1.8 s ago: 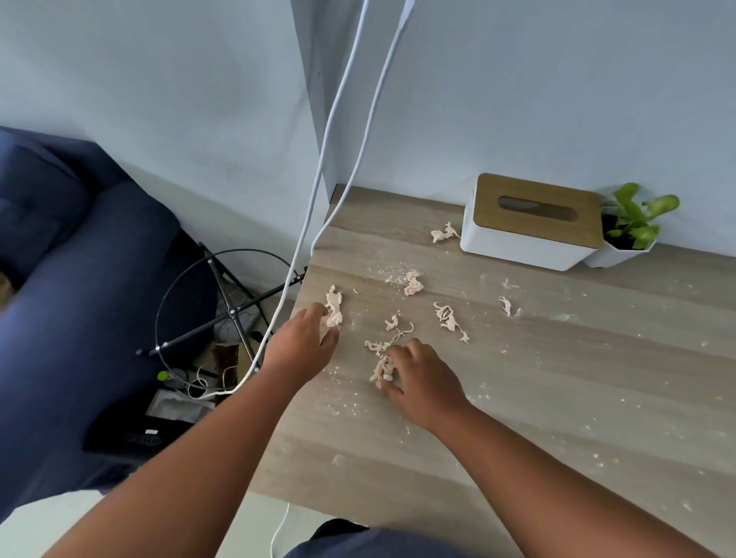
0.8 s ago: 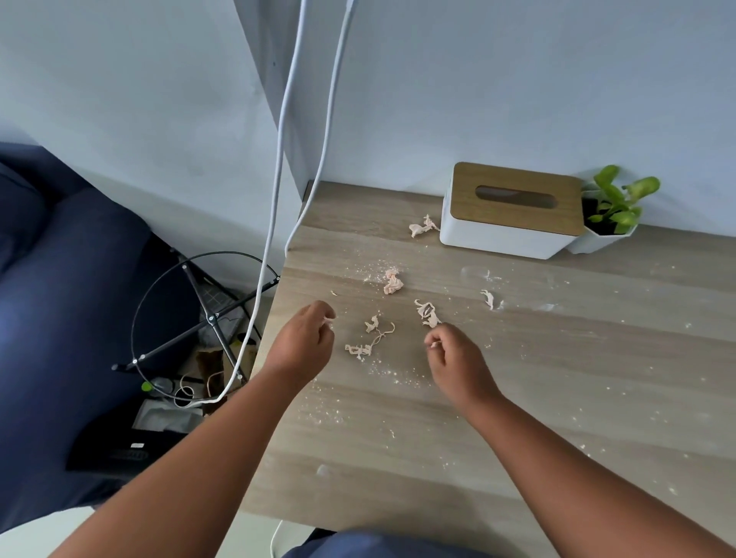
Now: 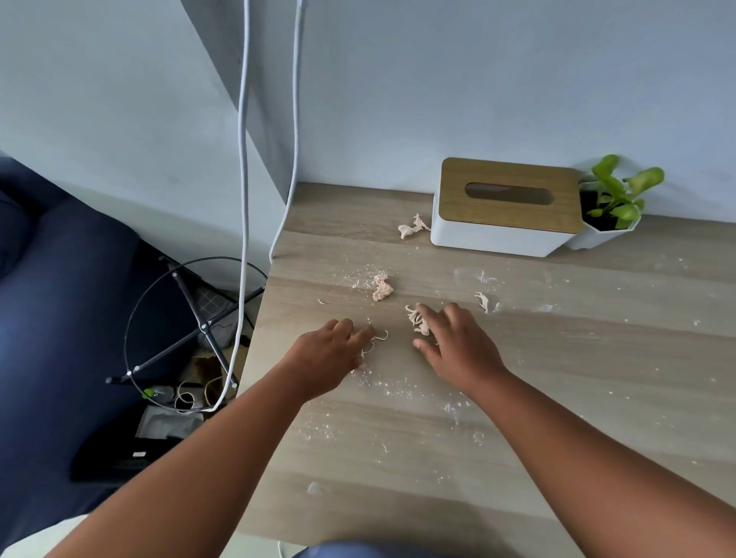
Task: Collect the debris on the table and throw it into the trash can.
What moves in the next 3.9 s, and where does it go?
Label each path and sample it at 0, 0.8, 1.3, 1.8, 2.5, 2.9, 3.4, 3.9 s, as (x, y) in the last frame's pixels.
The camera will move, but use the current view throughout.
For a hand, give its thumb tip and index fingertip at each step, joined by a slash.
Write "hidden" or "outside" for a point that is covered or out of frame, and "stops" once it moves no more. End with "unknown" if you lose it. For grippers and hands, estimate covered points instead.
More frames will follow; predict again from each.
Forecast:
bunch of crumpled paper scraps: hidden (345, 335) (351, 334) (368, 306) (385, 289) (387, 261) (416, 224) (406, 229)
bunch of crumpled paper scraps: (419, 322) (469, 332) (500, 346) (514, 329) (480, 302) (498, 301) hidden hidden
left hand: (358, 359)/(370, 328) (334, 339)/(343, 332) (346, 341)/(350, 335) (372, 315)/(364, 307) (387, 288)/(377, 291) (379, 265)/(386, 261) (409, 225)/(408, 218) (405, 235)/(394, 234)
right hand: (417, 343)/(421, 309) (472, 338)/(465, 329) (504, 353)/(490, 346) (503, 330)/(502, 330) (483, 300)/(491, 304) (509, 313)/(500, 301) (546, 335)/(533, 327) (545, 349)/(540, 348)

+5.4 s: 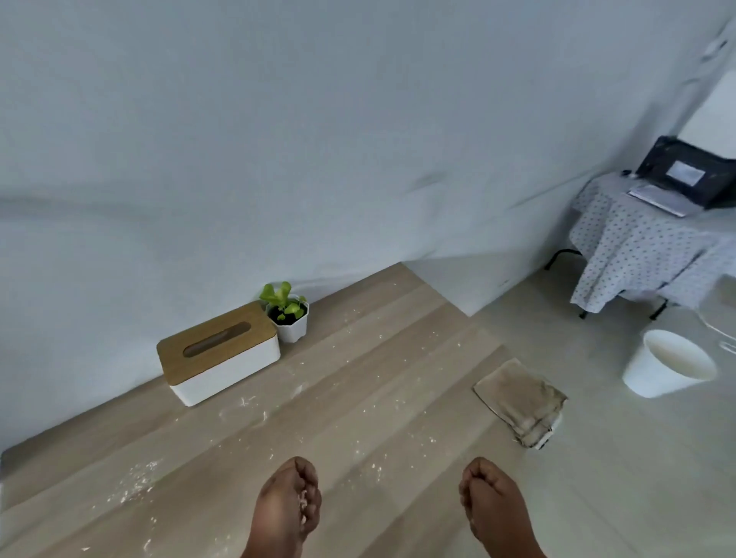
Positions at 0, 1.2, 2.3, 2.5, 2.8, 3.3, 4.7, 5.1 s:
bunch of crumpled paper scraps: (304, 502) (505, 435) (523, 412) (515, 403) (515, 407) (514, 416) (510, 422) (510, 422)
bunch of crumpled paper scraps: hidden hidden (621, 440) (598, 427) (586, 424) (556, 428) (516, 423) (516, 423)
left hand: (302, 486)/(311, 483) (608, 402)/(618, 410) (594, 349)/(606, 351) (587, 347)/(599, 342) (586, 357)/(588, 348) (573, 369)/(567, 368) (547, 378)/(535, 378) (557, 364)/(545, 364)
right hand: (474, 496)/(465, 496) (713, 483)/(710, 467) (675, 371)/(670, 366) (663, 364)/(654, 357) (653, 365)/(645, 356) (602, 381)/(597, 375) (572, 380)/(569, 379) (581, 370)/(574, 367)

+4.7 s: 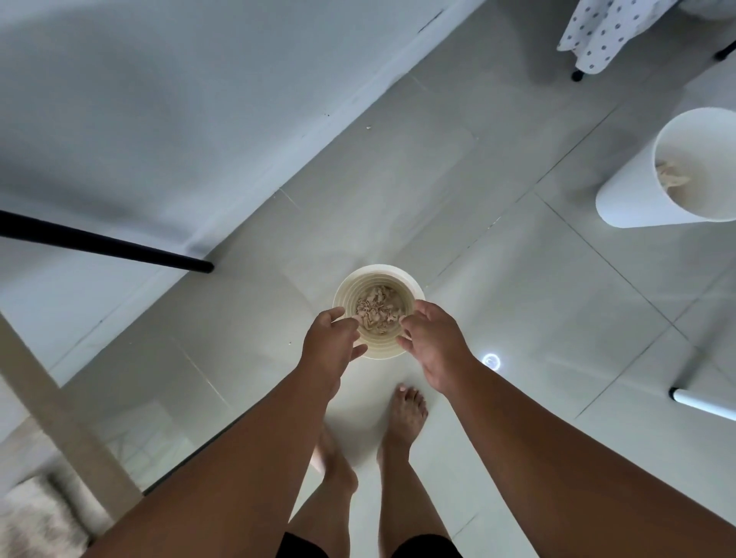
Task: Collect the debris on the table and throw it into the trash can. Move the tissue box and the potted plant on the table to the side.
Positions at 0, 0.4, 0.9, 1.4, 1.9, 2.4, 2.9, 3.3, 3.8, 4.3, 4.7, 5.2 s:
left hand: (354, 319)/(344, 310) (344, 320)/(336, 307) (174, 419)/(173, 398) outside outside outside outside outside outside outside outside outside
right hand: (405, 321)/(416, 301) (402, 326)/(409, 300) (310, 373)/(293, 345) outside outside outside outside outside outside outside outside outside

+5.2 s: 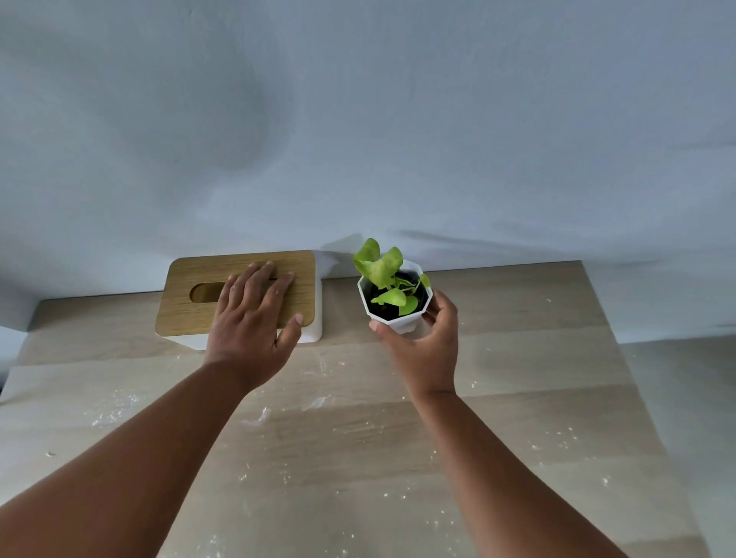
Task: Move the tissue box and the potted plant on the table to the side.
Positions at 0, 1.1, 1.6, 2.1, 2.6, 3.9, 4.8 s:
white tissue box with wooden lid: (240, 298) (240, 298) (240, 298) (240, 298) (240, 298) (240, 298) (263, 302)
small plant in white pot: (394, 292) (569, 267) stops
left hand: (295, 315)/(284, 276) (294, 315)/(283, 276) (294, 315)/(281, 276) (294, 315)/(280, 276) (297, 315)/(281, 277) (199, 332)/(149, 289) (210, 342)/(179, 296)
right hand: (375, 326)/(421, 291) (541, 290)/(595, 272) (548, 288)/(599, 276) (545, 288)/(595, 276) (548, 301)/(608, 290) (250, 330)/(319, 284) (294, 340)/(338, 295)

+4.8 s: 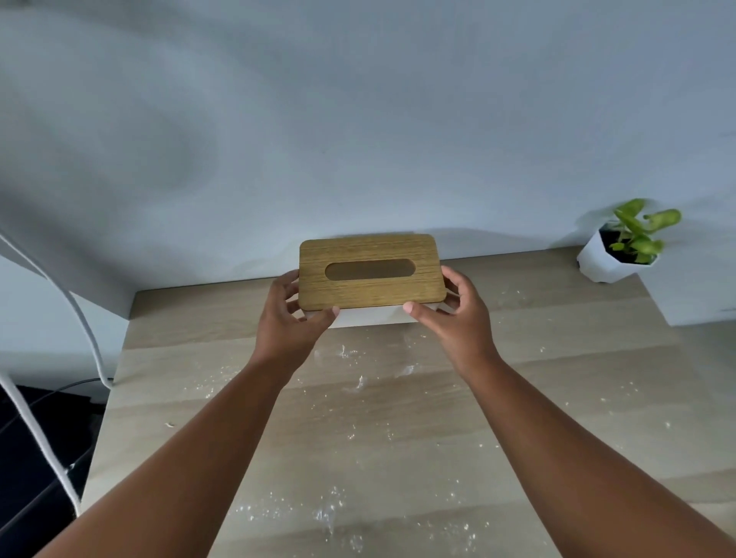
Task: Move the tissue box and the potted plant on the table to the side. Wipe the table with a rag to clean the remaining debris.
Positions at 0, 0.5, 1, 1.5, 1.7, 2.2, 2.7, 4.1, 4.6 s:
white tissue box with wooden lid: (370, 277) (470, 272) (539, 262) stops
beige rag: hidden hidden (670, 521) (670, 521) (670, 521) (670, 521) (670, 521) (670, 521) (696, 536)
left hand: (336, 309)/(304, 272) (442, 303)/(412, 266) (516, 291)/(492, 256) (521, 286)/(493, 254) (524, 284)/(499, 253) (526, 282)/(503, 251) (537, 290)/(492, 256) outside outside/(617, 525)
right hand: (406, 307)/(438, 268) (515, 302)/(544, 265) (590, 288)/(614, 253) (595, 283)/(617, 254) (596, 279)/(619, 251) (598, 278)/(619, 249) (607, 288)/(631, 257) outside outside/(700, 518)

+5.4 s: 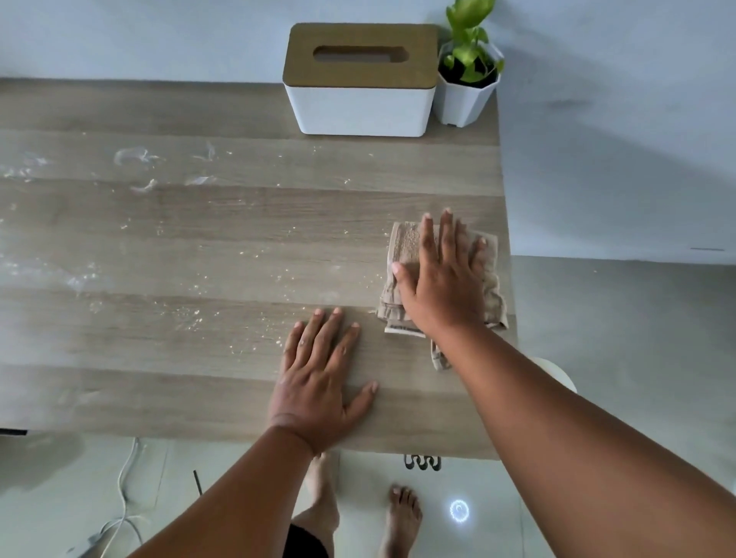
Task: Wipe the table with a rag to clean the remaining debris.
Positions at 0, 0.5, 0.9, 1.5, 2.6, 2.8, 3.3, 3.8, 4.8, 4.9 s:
beige rag: (443, 282) (461, 365) (461, 271) (470, 283) (362, 226) (439, 237) (421, 288) (425, 305) (383, 282) (386, 286)
right hand: (400, 263)/(432, 217) (420, 367)/(433, 318) (433, 256)/(448, 224) (437, 271)/(447, 238) (327, 228)/(328, 198) (401, 227)/(407, 197) (387, 286)/(389, 252) (387, 298)/(400, 263) (396, 304)/(402, 277) (438, 330)/(449, 300)

